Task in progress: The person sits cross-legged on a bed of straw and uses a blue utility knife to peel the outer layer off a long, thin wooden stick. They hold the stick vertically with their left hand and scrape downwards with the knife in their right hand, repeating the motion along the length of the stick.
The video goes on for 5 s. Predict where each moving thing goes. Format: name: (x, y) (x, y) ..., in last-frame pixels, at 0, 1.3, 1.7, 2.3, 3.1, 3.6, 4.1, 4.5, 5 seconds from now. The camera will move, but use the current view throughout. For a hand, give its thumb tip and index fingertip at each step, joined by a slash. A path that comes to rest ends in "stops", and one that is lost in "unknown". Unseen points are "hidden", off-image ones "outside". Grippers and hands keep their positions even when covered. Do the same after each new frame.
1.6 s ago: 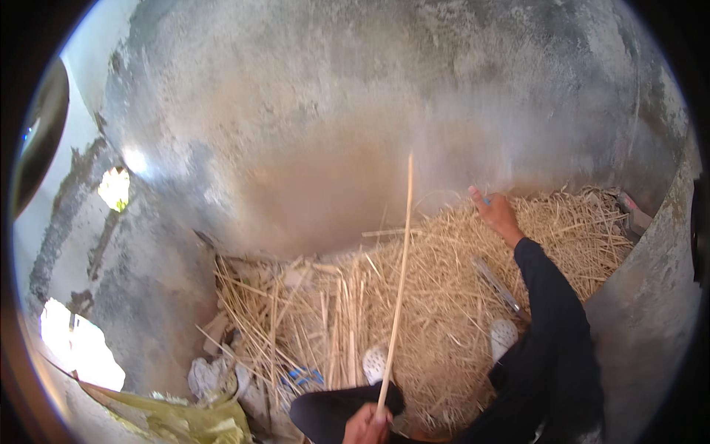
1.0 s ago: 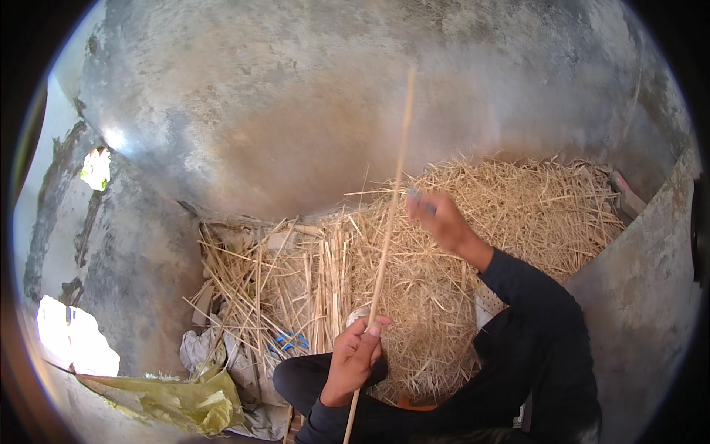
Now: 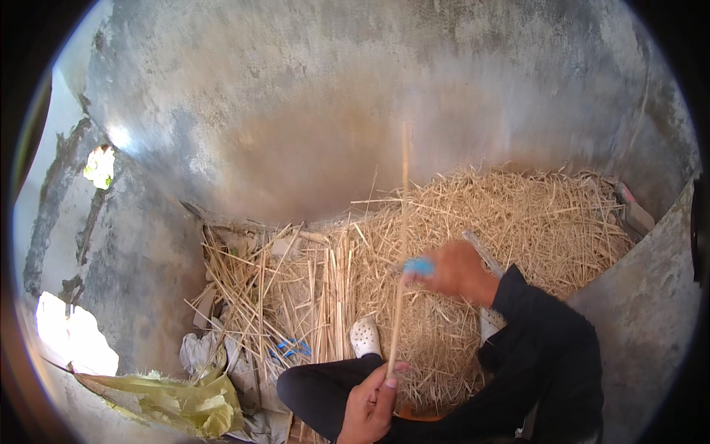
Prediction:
long thin wooden stick: (399, 300) (398, 307) (423, 298) (458, 286) (399, 307) (387, 312) (388, 322) (405, 321) (395, 320)
blue utility knife: (419, 266) (416, 269) (454, 200) (494, 189) (433, 248) (414, 277) (410, 292) (443, 235) (467, 218)
left hand: (398, 379)/(406, 371) (397, 403)/(395, 374) (406, 424)/(406, 395) (401, 417)/(410, 400) (395, 356)/(391, 329) (386, 366)/(378, 340) (389, 370)/(379, 345) (397, 382)/(397, 359) (387, 383)/(388, 362)
right hand: (405, 281)/(434, 271) (404, 280)/(437, 269) (448, 189)/(470, 201) (485, 176)/(471, 199) (416, 268)/(450, 259) (399, 296)/(437, 281) (400, 302)/(437, 288) (431, 247)/(459, 247) (446, 221)/(471, 236)

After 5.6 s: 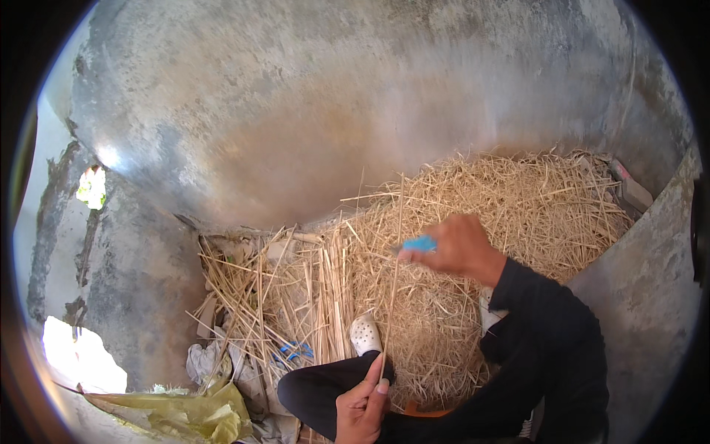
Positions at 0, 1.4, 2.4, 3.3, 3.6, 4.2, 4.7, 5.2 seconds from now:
blue utility knife: (419, 244) (400, 280) (410, 247) (414, 236) (420, 220) (424, 237) (410, 243) (405, 269)
left hand: (383, 383)/(375, 359) (377, 380)/(377, 358) (386, 391)/(379, 367) (378, 394)/(375, 372) (381, 399)/(377, 376) (370, 376)/(374, 354) (385, 385)/(394, 366) (380, 390)/(377, 367)
right hand: (400, 276)/(439, 261) (387, 298)/(425, 273) (391, 280)/(428, 267) (392, 267)/(431, 258) (400, 245)/(436, 244) (411, 238)/(444, 243) (385, 288)/(424, 271) (387, 289)/(425, 275)

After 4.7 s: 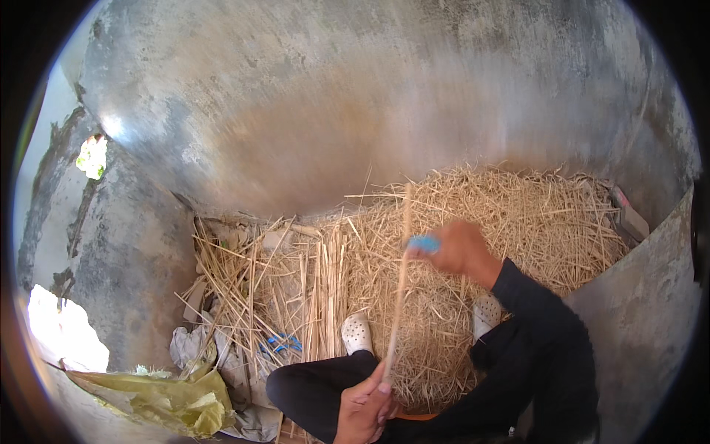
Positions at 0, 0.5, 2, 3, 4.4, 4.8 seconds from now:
long thin wooden stick: (397, 315) (387, 316) (381, 322) (380, 323) (395, 309) (403, 304)
blue utility knife: (424, 243) (416, 268) (400, 301) (404, 294) (416, 278) (432, 234)
left hand: (390, 383)/(399, 364) (384, 387)/(381, 364) (380, 387)/(375, 363) (380, 393)/(374, 366) (395, 373)/(392, 348) (399, 374)/(395, 348)
right hand: (396, 285)/(433, 272) (399, 286)/(434, 276) (391, 305)/(423, 289) (395, 290)/(430, 278) (409, 269)/(443, 259) (415, 256)/(449, 255)

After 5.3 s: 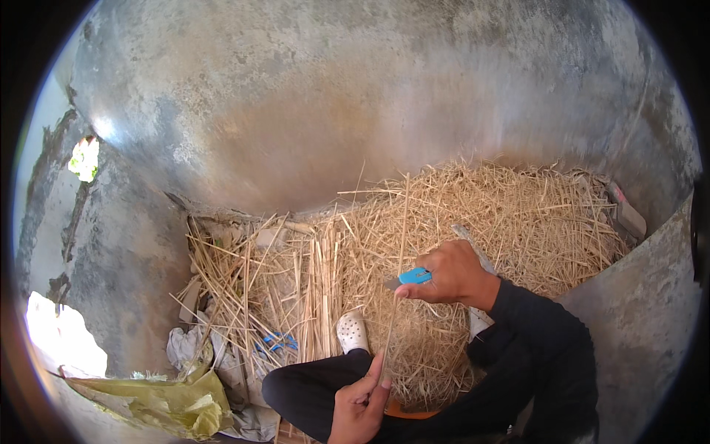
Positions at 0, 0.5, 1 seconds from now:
long thin wooden stick: (393, 311) (421, 312) (399, 309)
blue utility knife: (414, 276) (452, 193) (431, 259)
left hand: (392, 382)/(390, 357) (407, 392)/(408, 368) (389, 370)/(398, 343)
right hand: (404, 281)/(439, 269) (436, 195)/(466, 218) (413, 280)/(450, 268)

